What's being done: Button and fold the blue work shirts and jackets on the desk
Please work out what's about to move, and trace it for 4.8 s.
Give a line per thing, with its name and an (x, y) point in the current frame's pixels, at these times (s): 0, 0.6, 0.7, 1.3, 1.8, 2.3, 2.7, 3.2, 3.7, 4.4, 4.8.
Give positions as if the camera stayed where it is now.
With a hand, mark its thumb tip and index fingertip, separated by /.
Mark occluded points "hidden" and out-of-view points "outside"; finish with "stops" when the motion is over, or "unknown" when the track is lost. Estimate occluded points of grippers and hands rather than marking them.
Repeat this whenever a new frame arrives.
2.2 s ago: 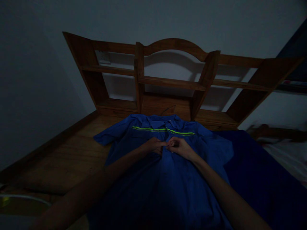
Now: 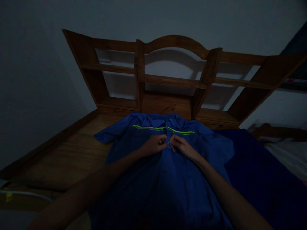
blue work shirt with neon stripe: (166, 174) (165, 176) (164, 178) (164, 180) (168, 174) (165, 176) (165, 177) (166, 180) (168, 175) (168, 165) (166, 164)
left hand: (167, 144)/(166, 145) (169, 144)/(165, 145) (166, 144)/(162, 146) (125, 144)/(120, 146) (126, 125)/(125, 124) (163, 153)/(163, 152) (162, 139)/(165, 138) (137, 145)/(138, 131) (118, 130)/(115, 132) (137, 121)/(140, 117) (163, 144)/(163, 140)
right hand: (171, 140)/(172, 145) (170, 140)/(171, 143) (178, 137)/(180, 139) (215, 156)/(216, 163) (217, 126)/(219, 127) (184, 151)/(179, 149) (178, 152)/(173, 143) (209, 147)/(214, 130) unknown

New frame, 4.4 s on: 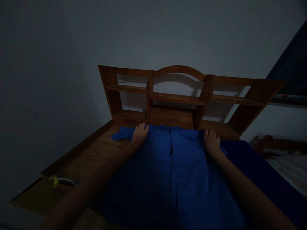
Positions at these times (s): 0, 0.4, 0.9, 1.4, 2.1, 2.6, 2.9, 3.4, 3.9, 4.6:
left hand: (147, 131)/(149, 128) (168, 152)/(168, 149) (170, 148)/(170, 148) (170, 150)/(169, 151) (174, 147)/(174, 149) (173, 147)/(172, 153) (174, 147)/(172, 154) (171, 150)/(170, 154) (172, 150)/(169, 154) (175, 150)/(174, 151)
right hand: (205, 136)/(205, 133) (180, 149)/(176, 149) (181, 152)/(175, 151) (177, 151)/(174, 147) (177, 150)/(176, 149) (176, 151)/(175, 150) (176, 151)/(175, 150) (175, 152)/(175, 150) (176, 149)/(175, 150) (178, 150)/(178, 153)

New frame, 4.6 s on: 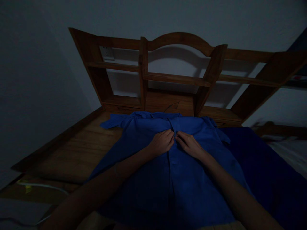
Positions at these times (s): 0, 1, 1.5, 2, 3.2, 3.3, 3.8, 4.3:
left hand: (174, 139)/(173, 139) (173, 138)/(172, 138) (174, 139)/(173, 138) (173, 138)/(174, 134) (171, 135)/(170, 138) (170, 135)/(170, 138) (168, 136)/(166, 139) (167, 137)/(166, 138)
right hand: (177, 139)/(177, 141) (178, 135)/(177, 138) (178, 136)/(177, 138) (178, 135)/(177, 137) (179, 137)/(174, 134) (178, 138)/(173, 134) (178, 140)/(173, 135) (181, 153)/(175, 153)

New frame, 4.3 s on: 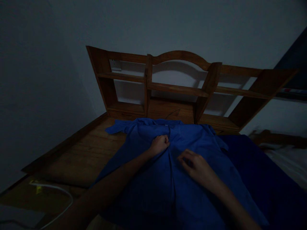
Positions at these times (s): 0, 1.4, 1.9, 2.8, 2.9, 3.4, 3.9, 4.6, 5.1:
blue work shirt with neon stripe: (170, 166) (171, 174) (174, 173) (171, 174) (171, 174) (170, 175) (171, 168) (172, 164) (172, 164)
left hand: (168, 144)/(167, 144) (165, 170)/(165, 170) (173, 165)/(175, 164) (172, 164)/(168, 170) (172, 162)/(169, 169) (172, 164)/(169, 169) (173, 162)/(171, 168) (174, 163)/(175, 168) (174, 163)/(171, 168)
right hand: (182, 159)/(177, 159) (178, 170)/(171, 166) (184, 166)/(180, 163) (179, 168)/(178, 165) (178, 168)/(178, 165) (177, 171)/(176, 167) (181, 165)/(178, 166) (179, 167)/(174, 165) (180, 169)/(174, 166)

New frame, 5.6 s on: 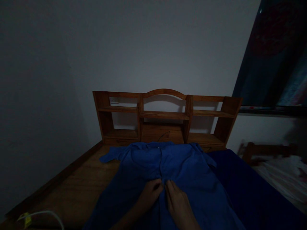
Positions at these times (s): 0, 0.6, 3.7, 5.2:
blue work shirt with neon stripe: (162, 185) (162, 183) (159, 203) (162, 188)
right hand: (171, 192)/(164, 186) (169, 189)/(165, 187) (155, 180)/(152, 180) (170, 186)/(168, 186)

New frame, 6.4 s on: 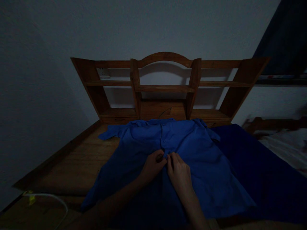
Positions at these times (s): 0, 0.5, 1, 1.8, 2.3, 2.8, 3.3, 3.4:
blue work shirt with neon stripe: (164, 163) (163, 163) (162, 165) (161, 171) (162, 170) stops
left hand: (165, 160)/(163, 162) (165, 159)/(163, 161) (166, 158)/(166, 159) (158, 163)/(157, 161) (161, 194)/(168, 190) (171, 200)/(172, 192) (176, 198)/(174, 199) (175, 199)/(173, 201)

